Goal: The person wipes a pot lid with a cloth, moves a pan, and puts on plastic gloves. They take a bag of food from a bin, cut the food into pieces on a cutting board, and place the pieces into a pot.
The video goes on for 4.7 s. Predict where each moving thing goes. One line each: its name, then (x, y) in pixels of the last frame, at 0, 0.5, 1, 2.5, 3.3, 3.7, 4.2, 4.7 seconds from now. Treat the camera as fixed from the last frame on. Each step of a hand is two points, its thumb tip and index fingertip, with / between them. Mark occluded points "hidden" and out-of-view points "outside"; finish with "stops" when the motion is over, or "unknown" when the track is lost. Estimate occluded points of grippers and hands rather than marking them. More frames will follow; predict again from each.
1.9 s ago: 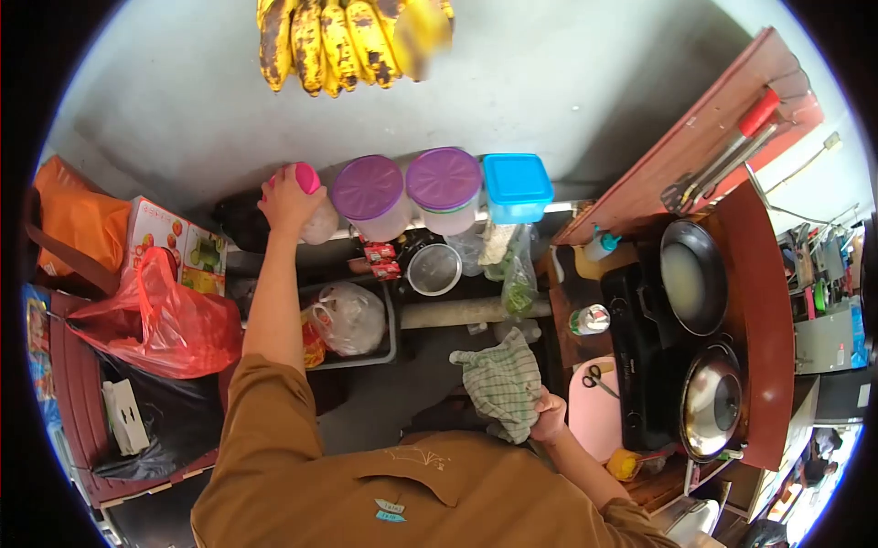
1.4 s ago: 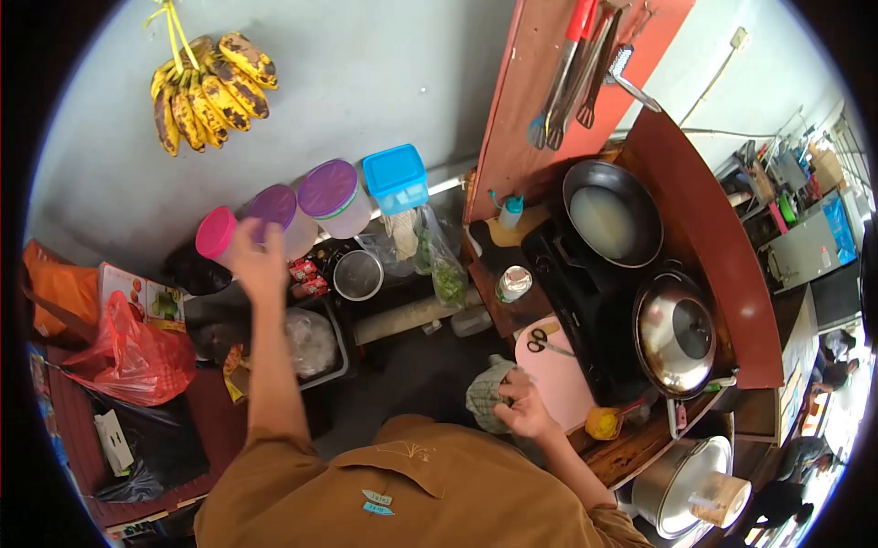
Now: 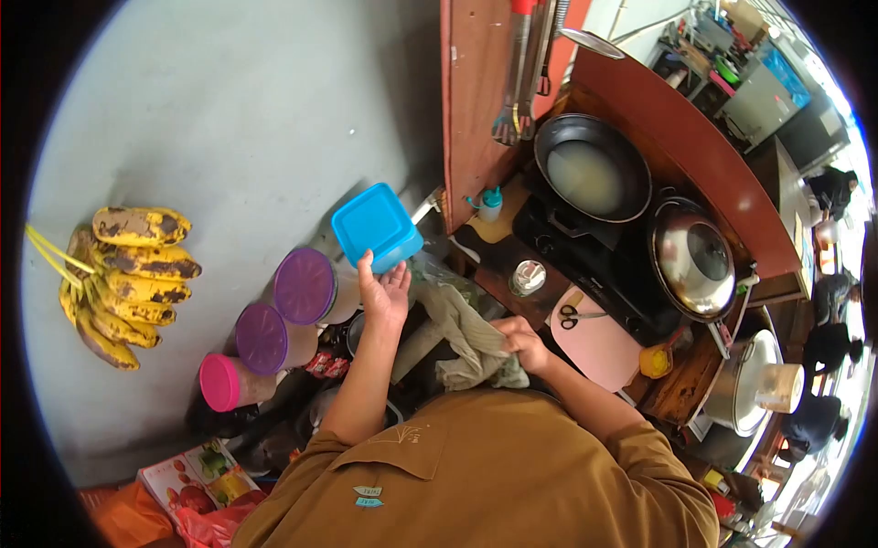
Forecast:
green checked cloth: (505, 373) (591, 430) (660, 505) (661, 515) (651, 528) (654, 528) (703, 518) (728, 507)
beige striped cloth: (461, 336) (567, 390) (647, 477) (660, 485) (647, 499) (657, 496) (701, 484) (789, 412)
blue square lidded box: (376, 227) (376, 233) (586, 430) hidden hidden hidden hidden hidden
translucent plastic jug: (778, 388) (778, 388) (778, 388) (693, 376) (611, 336) (612, 330) (608, 340) (608, 340)
left hand: (369, 252)/(385, 253) (358, 249)/(380, 243) (637, 484)/(671, 458) (705, 387)/(705, 377) (614, 376)/(610, 376) (617, 385)/(613, 383) (716, 454)/(721, 453) (829, 360)/(825, 376)
right hand: (506, 348)/(485, 347) (608, 420)/(588, 404) (682, 498)/(672, 491) (685, 505)/(687, 488) (670, 517)/(677, 500) (676, 516)/(684, 506) (724, 509)/(730, 483) (755, 500)/(749, 504)

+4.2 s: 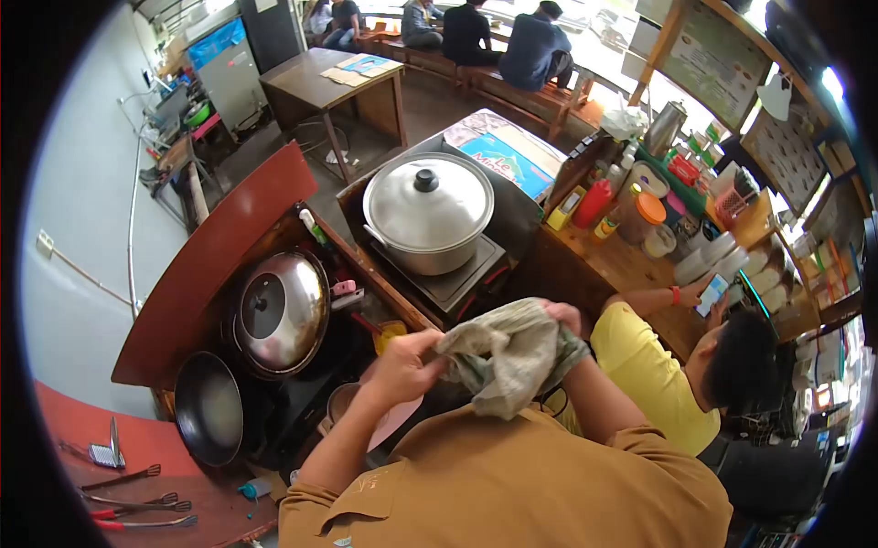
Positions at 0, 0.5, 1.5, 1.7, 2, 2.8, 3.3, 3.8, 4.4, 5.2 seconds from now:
green checked cloth: (556, 356) (561, 284) (489, 200) (489, 199) (488, 199) (486, 207) (501, 194) (534, 123) (555, 107) (552, 146)
beige striped cloth: (505, 353) (392, 237) (381, 200) (381, 198) (376, 210) (366, 218) (373, 213) (388, 132) (463, 98) (477, 134)
large aluminium pot with lid: (428, 210) (428, 210) (427, 208) (426, 206) (426, 208) (423, 217) (434, 206) (464, 131) (506, 102) (509, 138)
left hand: (447, 361)/(450, 349) (301, 175)/(333, 168) (357, 191)/(354, 197) (362, 181)/(355, 191) (351, 194)/(350, 199) (366, 194)/(355, 214) (371, 183)/(369, 199) (389, 109)/(389, 129) (458, 80)/(451, 97) (465, 123)/(457, 134)
right hand: (555, 310)/(511, 306) (566, 219)/(569, 235) (489, 192)/(502, 188) (490, 191)/(504, 189) (493, 189)/(502, 190) (486, 193)/(486, 199) (502, 178)/(502, 188) (534, 104)/(533, 117) (553, 91)/(551, 99) (550, 135)/(544, 137)

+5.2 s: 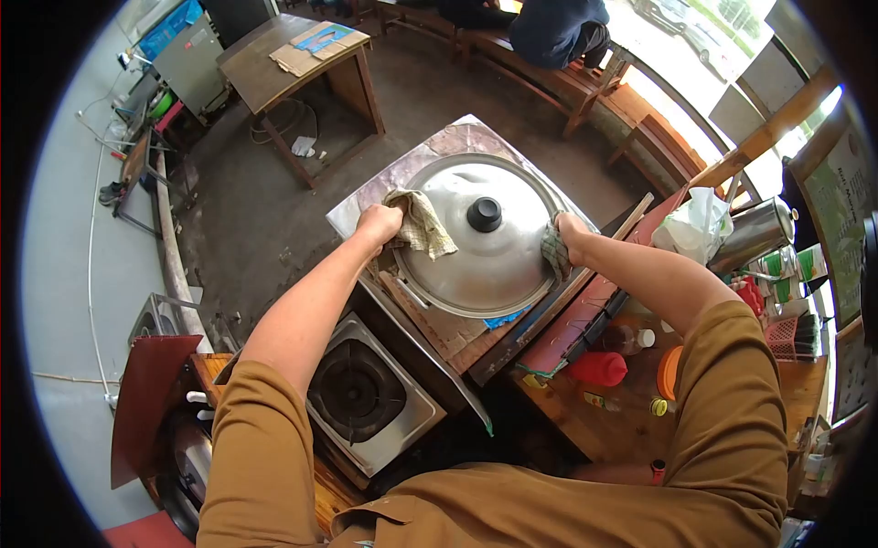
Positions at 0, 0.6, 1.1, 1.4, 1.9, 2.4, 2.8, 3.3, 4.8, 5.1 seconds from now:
green checked cloth: (556, 249) (559, 264) (534, 210) (307, 368) outside outside outside outside (417, 473) (414, 472)
beige striped cloth: (421, 223) (429, 244) (376, 220) (366, 406) outside outside outside (419, 532) (433, 482) (430, 481)
large aluminium pot with lid: (477, 233) (478, 249) (474, 257) stops
black frying pan: (180, 510) (180, 510) (180, 510) (180, 510) (180, 510) (180, 510) (188, 519) (176, 535) (360, 424) (345, 412)
left hand: (398, 208)/(388, 220) (402, 230)/(394, 235) (371, 226)/(364, 244) (328, 516)/(295, 487) outside outside (211, 542)/(210, 537) outside (362, 481)/(366, 474) (353, 471)/(356, 463)
right hand: (557, 225)/(546, 229) (550, 245)/(550, 252) (541, 191)/(547, 190) (420, 334)/(369, 298) outside outside outside (418, 536)/(409, 519) (427, 446)/(417, 449) (420, 448)/(415, 450)

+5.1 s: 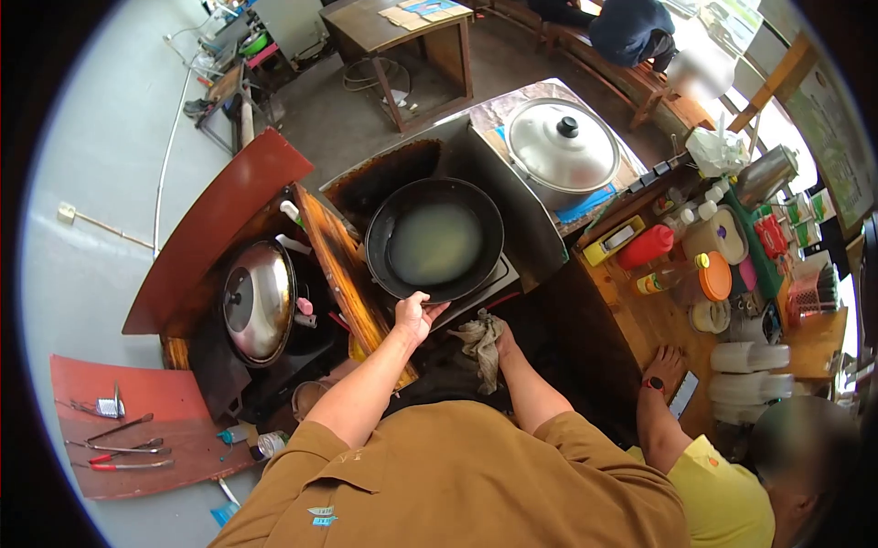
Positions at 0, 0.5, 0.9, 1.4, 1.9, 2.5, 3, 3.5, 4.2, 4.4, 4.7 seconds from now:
green checked cloth: (471, 342) (472, 351) (476, 356) (436, 439) (306, 521) (264, 533) (241, 517) (237, 543) (216, 505) (202, 496) (224, 492)
beige striped cloth: (484, 355) (482, 362) (489, 358) (430, 400) (304, 537) outside outside (285, 530) (258, 497) (250, 482) (242, 476)
left hand: (427, 295)/(432, 289) (421, 299)/(428, 308) (436, 352)/(440, 349) (372, 474)/(357, 456) outside outside outside outside (207, 546)/(206, 544) outside/(224, 547) outside/(241, 546)
right hand: (483, 316)/(478, 316) (479, 318)/(473, 320) (483, 316)/(481, 322) (365, 420)/(362, 419) outside/(285, 543) outside/(258, 547) (223, 530)/(221, 528) outside (209, 505)/(207, 501) (199, 495)/(199, 485) (205, 498)/(201, 482)

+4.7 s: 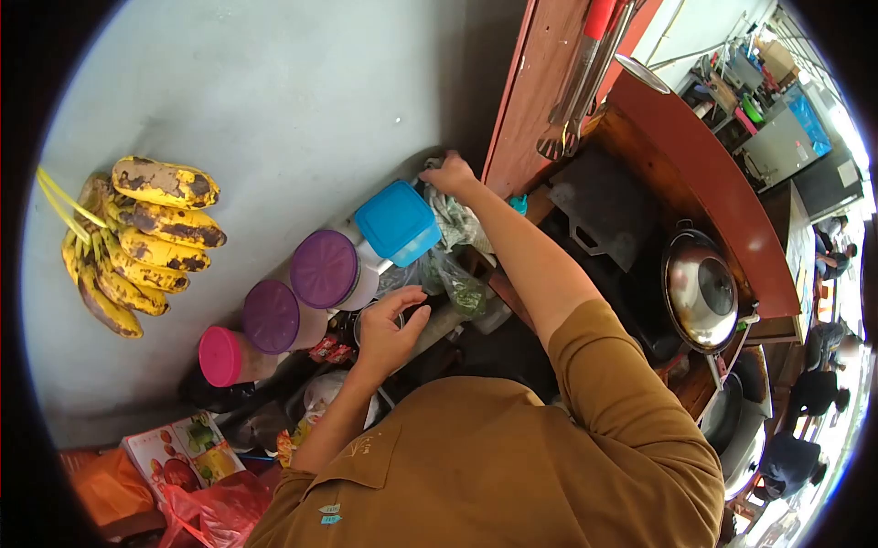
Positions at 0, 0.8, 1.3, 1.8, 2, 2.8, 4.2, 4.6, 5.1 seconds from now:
green checked cloth: (442, 205) (461, 227) stops
beige striped cloth: (466, 230) (486, 222) stops
translucent plastic jug: (618, 360) (618, 360) (619, 361) (587, 363) (553, 370) (372, 412) hidden hidden hidden
left hand: (423, 310)/(421, 297) (576, 323)/(588, 300) (595, 375)/(605, 357) (552, 407)/(546, 384) (526, 388)/(528, 379) (358, 447)/(352, 434) (616, 325)/(614, 325) (625, 397)/(623, 396) (565, 430)/(564, 429)
right hand: (429, 174)/(450, 164) (605, 424)/(591, 413) (637, 394)/(656, 384) (604, 401)/(602, 400) (582, 407)/(580, 405) (418, 451)/(398, 430) (537, 408)/(544, 400) (544, 496)/(540, 497) (545, 517)/(541, 515)

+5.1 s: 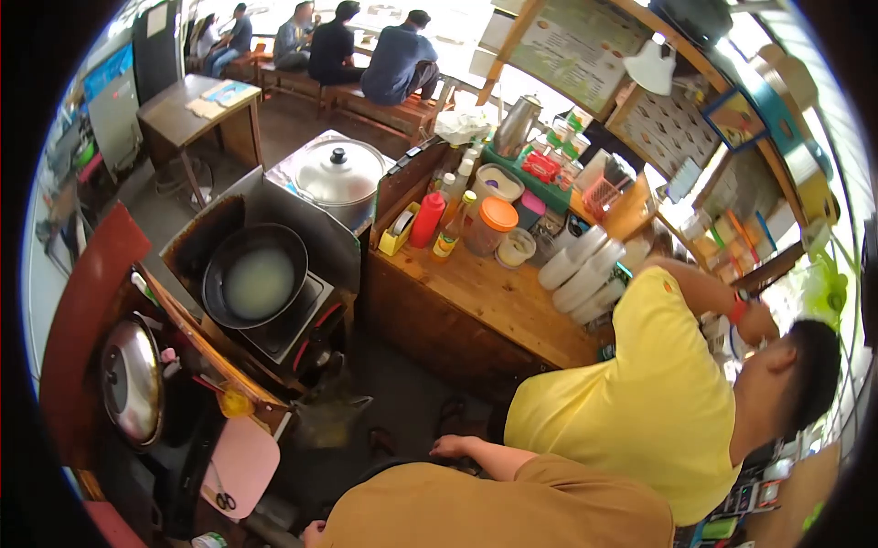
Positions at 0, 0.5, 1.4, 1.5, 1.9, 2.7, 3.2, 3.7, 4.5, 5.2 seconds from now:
left hand: (322, 471)/(323, 469) (332, 501)/(332, 500) (217, 515)/(219, 518) (209, 503)/(212, 506) (209, 438)/(214, 452) (202, 437)/(218, 432) (200, 438)/(215, 430) (204, 431)/(215, 424) (200, 435)/(217, 431) (182, 542)/(182, 537)
right hand: (430, 457)/(433, 452) (430, 457)/(428, 457) (385, 463)/(386, 460) (382, 470)/(384, 466) (373, 467)/(375, 463) (396, 399)/(398, 402) (419, 438)/(418, 440) (401, 426)/(401, 428) (410, 414)/(410, 416) (361, 423)/(363, 425)

